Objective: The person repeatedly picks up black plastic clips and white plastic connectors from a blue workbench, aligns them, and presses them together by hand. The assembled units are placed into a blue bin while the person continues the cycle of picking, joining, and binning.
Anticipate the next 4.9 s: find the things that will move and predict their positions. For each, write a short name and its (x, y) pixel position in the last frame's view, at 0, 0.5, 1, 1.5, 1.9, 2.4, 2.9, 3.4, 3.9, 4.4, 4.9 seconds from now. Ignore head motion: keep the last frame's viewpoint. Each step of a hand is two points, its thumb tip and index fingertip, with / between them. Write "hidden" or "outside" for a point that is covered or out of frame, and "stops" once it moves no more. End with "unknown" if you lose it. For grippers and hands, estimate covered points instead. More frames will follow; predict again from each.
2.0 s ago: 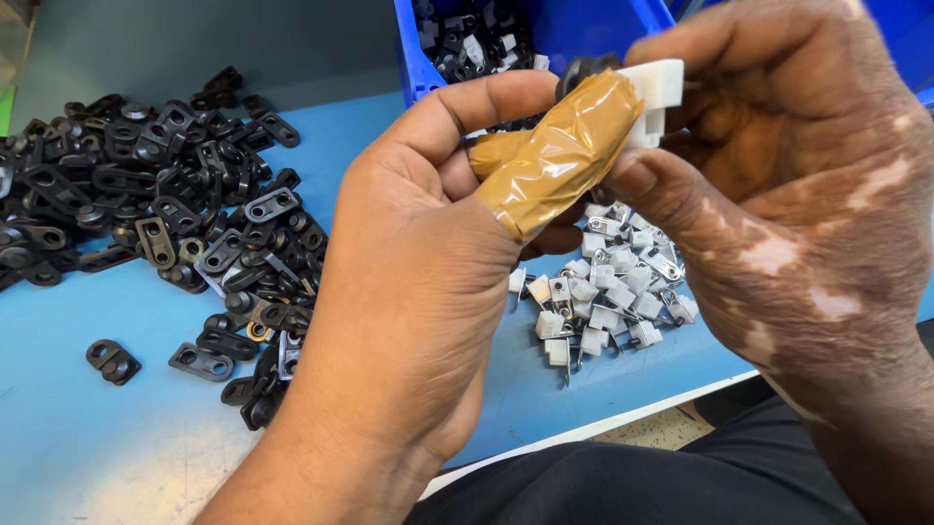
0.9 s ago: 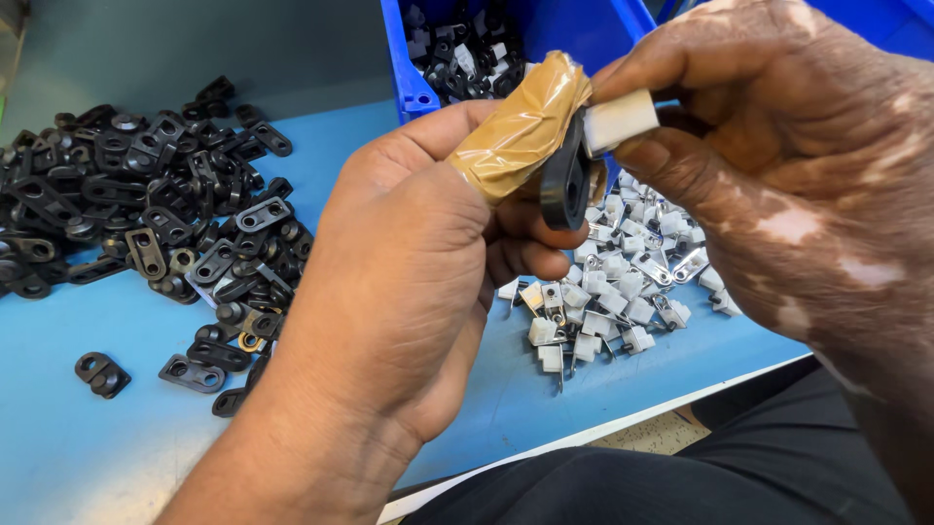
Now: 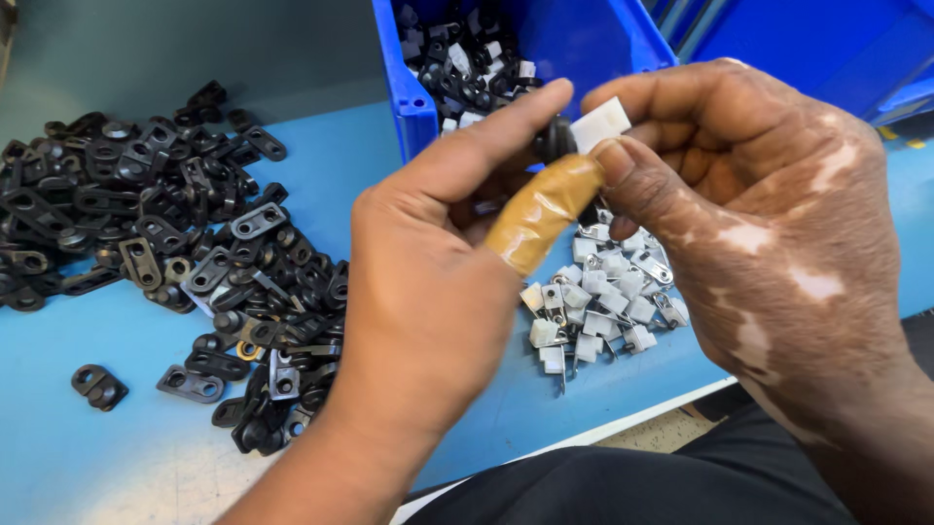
black plastic clip: (560, 146) (556, 210) (565, 154) (565, 140) (589, 123) (573, 156) (535, 119) (579, 166) (547, 120) hidden hidden
white connector with metal tab: (600, 125) (600, 137) (598, 107) (602, 101) (652, 84) (645, 133) (592, 154) (578, 217) (559, 145) hidden hidden
black plastic clip: hidden hidden hidden hidden hidden hidden hidden hidden hidden (417, 278) (484, 257)
white connector with metal tab: (514, 285) (514, 285) (514, 285) (514, 285) (514, 285) (514, 285) (514, 285) (514, 285) (514, 285) (498, 292) (549, 224)
left hand: (591, 183)/(574, 85) (536, 148)/(545, 137) (553, 108)/(561, 98) (527, 119)/(531, 99) (536, 113)/(540, 93) (547, 146)/(526, 100) (498, 176)/(486, 111) (528, 191)/(541, 103) (414, 253)/(414, 227) (431, 307)/(421, 276) (465, 244)/(477, 221)
right hand: (590, 152)/(596, 100) (584, 188)/(626, 102) (595, 139)/(613, 70) (599, 137)/(624, 73) (614, 121)/(674, 43) (587, 156)/(592, 125) (562, 185)/(571, 131) (547, 278)/(627, 191) (575, 227)/(596, 152) (500, 322)/(497, 277) (532, 256)/(538, 220)

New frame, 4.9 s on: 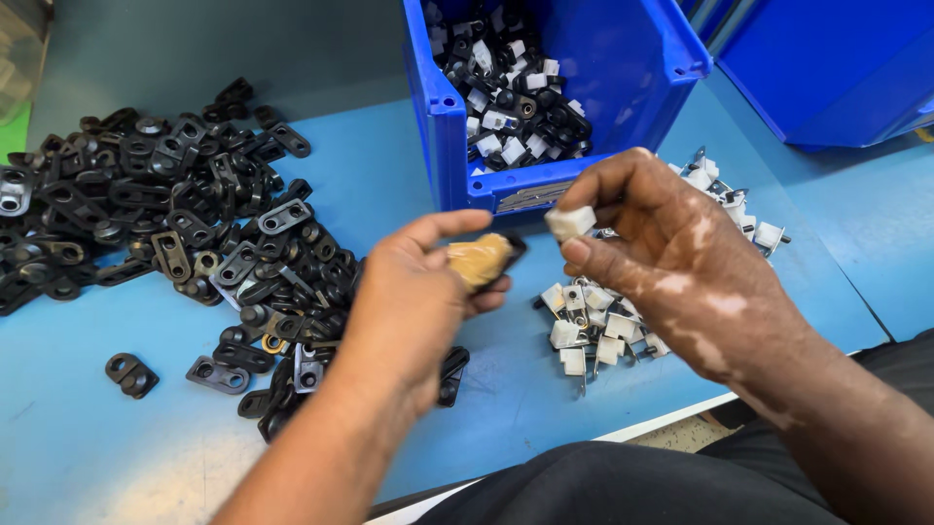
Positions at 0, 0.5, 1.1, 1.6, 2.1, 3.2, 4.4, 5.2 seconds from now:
black plastic clip: (505, 255) (550, 239) (537, 204) (609, 226) (581, 236) (572, 187) (593, 168) (529, 124)
white connector with metal tab: (571, 222) (597, 187) (600, 201) (614, 157) (624, 166) (647, 167) (592, 228) (507, 101)
heap of black plastic clips: (314, 335) (314, 335) (314, 335) (314, 335) (314, 335) (314, 335) (314, 335) (350, 347)
left hand: (487, 243)/(498, 221) (505, 209)/(535, 214) (500, 206)/(549, 218) (579, 203)/(584, 157) (564, 174)/(573, 154) (529, 199)/(522, 174) (547, 220)/(513, 163) (419, 434)/(369, 341)
right hand: (553, 253)/(558, 218) (597, 209)/(606, 161) (607, 228)/(604, 176) (613, 180)/(588, 149) (622, 225)/(670, 148) (594, 195)/(615, 155) (546, 273)/(617, 190) (574, 245)/(573, 161)

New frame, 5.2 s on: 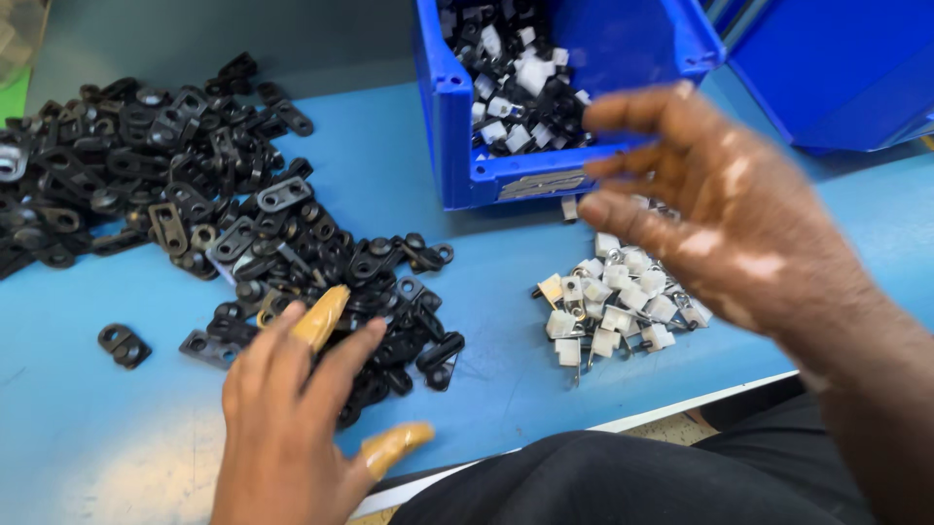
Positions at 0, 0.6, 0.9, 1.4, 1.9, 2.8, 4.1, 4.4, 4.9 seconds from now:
heap of black plastic clips: (358, 321) (373, 265) (404, 258) (393, 265) (420, 285) (383, 304) (445, 271) (436, 301) (436, 301)
heap of white connectors: (613, 299) (613, 299) (613, 299) (613, 299) (613, 299) (613, 299) (613, 299) (618, 268) (568, 268)
black plastic clip: hidden hidden hidden hidden hidden hidden (430, 128) (408, 127) (422, 201)
black plastic clip: hidden hidden hidden hidden hidden hidden (373, 98) (351, 90) (385, 146)
left hand: (423, 412)/(378, 316) (475, 317)/(472, 249) (452, 326)/(410, 244) (459, 351)/(408, 283) (425, 149)/(402, 150) (79, 262)/(2, 242) (426, 202)/(421, 181) (436, 141)/(416, 101) (414, 215)/(427, 201)
right hand: (594, 228)/(598, 141) (476, 303)/(480, 242) (486, 298)/(493, 233) (435, 290)/(444, 217) (458, 288)/(471, 231) (438, 300)/(443, 246) (497, 302)/(495, 251) (613, 273)/(638, 219) (559, 290)/(588, 223)

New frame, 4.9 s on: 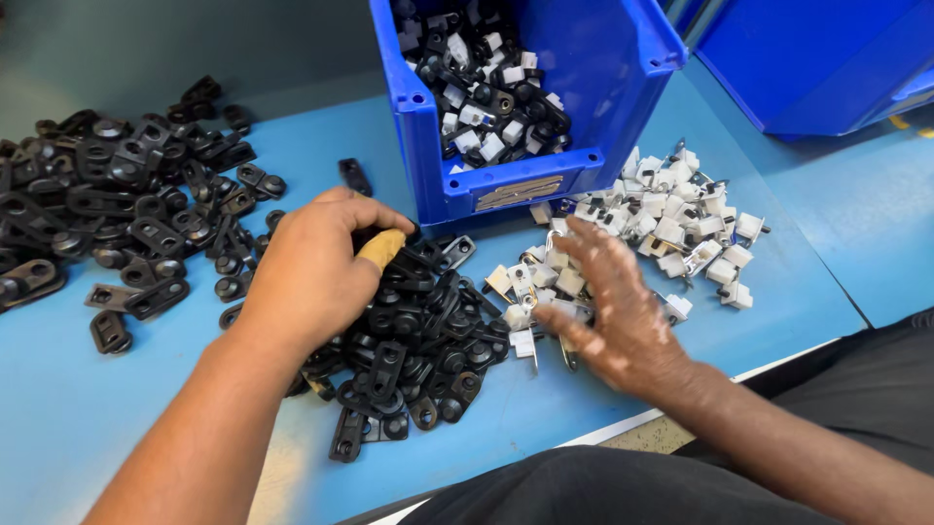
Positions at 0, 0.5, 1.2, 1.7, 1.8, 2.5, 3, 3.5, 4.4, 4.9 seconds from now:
heap of white connectors: (543, 289) (532, 273) (531, 303) stops
black plastic clip: (394, 233) (386, 259) (370, 277) (418, 281) (434, 277) (534, 209) (572, 176) (596, 237) (640, 156) (643, 113)
white connector with metal tab: hidden hidden (579, 267) (578, 271) (590, 257) (582, 215) (615, 157) (644, 172) (701, 146) (755, 95)
left hand: (388, 246)/(400, 231) (365, 281)/(389, 248) (347, 287)/(362, 237) (395, 264)/(412, 238) (403, 257)/(422, 234) (510, 215)/(552, 219) (607, 188)/(594, 115) (578, 181)/(571, 152) (600, 172)/(592, 124) (585, 139)/(570, 76)
right hand: (538, 309)/(563, 239) (500, 334)/(496, 271) (575, 264)/(572, 236) (570, 285)/(567, 266) (581, 274)/(585, 261) (585, 242)/(585, 190) (605, 173)/(611, 129) (638, 208)/(686, 133) (647, 168)/(666, 121) (680, 94)/(694, 60)

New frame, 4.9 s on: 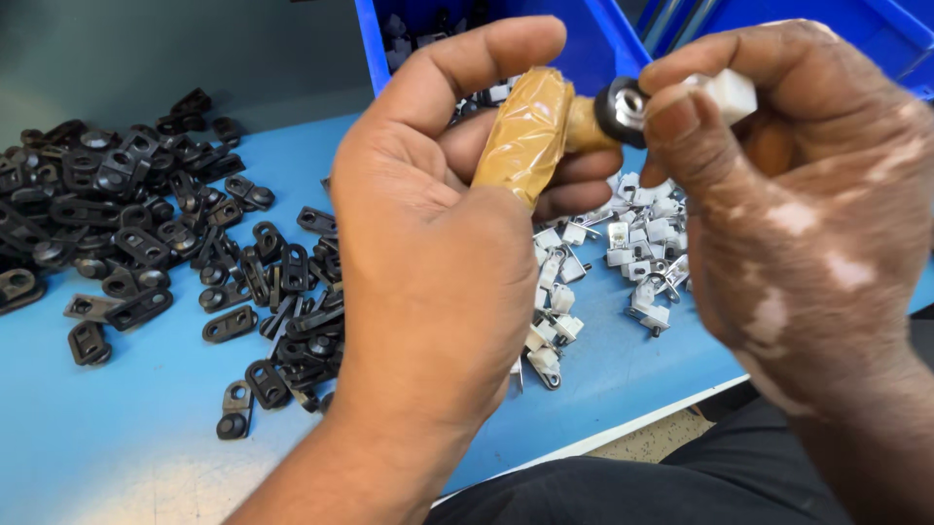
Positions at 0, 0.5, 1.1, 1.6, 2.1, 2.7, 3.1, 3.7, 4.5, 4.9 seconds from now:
black plastic clip: (619, 112) (620, 141) (622, 173) (555, 97) hidden hidden hidden hidden hidden hidden
white connector with metal tab: (721, 96) (629, 182) (634, 208) (582, 101) hidden hidden hidden hidden hidden hidden
black plastic clip: (332, 195) (332, 195) (332, 195) (338, 184) (342, 176) (513, 262) (520, 218) (549, 193) (593, 208) (606, 170)
white connector with metal tab: hidden hidden hidden hidden (518, 250) (553, 233) (574, 206) (580, 171) (645, 166) (703, 141)
left hand: (564, 137)/(550, 78) (560, 146)/(538, 100) (576, 165)/(583, 123) (350, 190)/(343, 192) (373, 176)/(346, 157) (474, 234)/(504, 239) (481, 221)/(531, 244) (567, 209)/(564, 134) (553, 182)/(567, 147) (557, 174)/(560, 152)
right hand: (652, 95)/(665, 64) (602, 215)/(643, 149) (586, 264)/(680, 183) (660, 167)/(701, 100) (542, 271)/(510, 253) (578, 210)/(554, 219) (585, 225)/(584, 182) (580, 194)/(576, 152) (627, 191)/(680, 124) (640, 163)/(664, 124)

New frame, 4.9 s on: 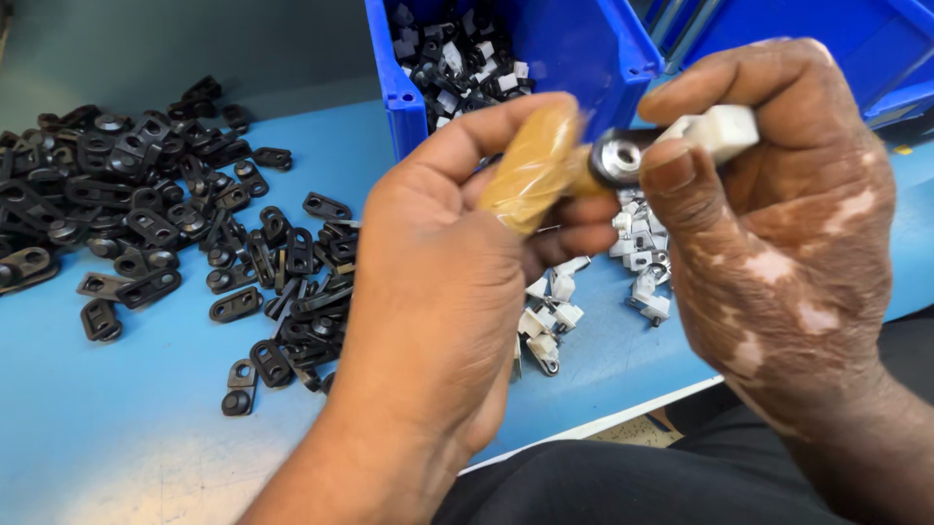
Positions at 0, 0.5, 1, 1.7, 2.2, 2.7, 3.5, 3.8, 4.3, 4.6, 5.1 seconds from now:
black plastic clip: (616, 157) (626, 140) (637, 121) (603, 171) (513, 46) hidden hidden hidden hidden hidden hidden
white connector with metal tab: (712, 134) (653, 164) (630, 188) (600, 221) (535, 77) hidden hidden hidden hidden hidden hidden
black plastic clip: (327, 207) (327, 207) (327, 207) (327, 207) (327, 207) (351, 199) (540, 221) (584, 192) (620, 213) (608, 193) (615, 217)
white connector with metal tab: hidden hidden hidden hidden hidden hidden (620, 181) (621, 187) (626, 164) (623, 145) (629, 172)
left hand: (567, 167)/(570, 146) (586, 128)/(560, 40) (589, 164)/(584, 107) (570, 212)/(571, 118) (328, 162)/(308, 144) (313, 197)/(307, 188) (499, 215)/(532, 222) (538, 191)/(586, 210) (589, 177)/(602, 151) (566, 196)/(592, 112) (591, 207)/(604, 133)
right hand: (649, 155)/(674, 118) (594, 160)/(614, 101) (578, 233)/(650, 138) (586, 278)/(637, 205) (721, 100)/(716, 66) (540, 347)/(544, 300) (635, 192)/(611, 157) (630, 208)/(621, 159) (626, 185)/(624, 138) (636, 166)/(628, 124) (639, 199)/(633, 151)

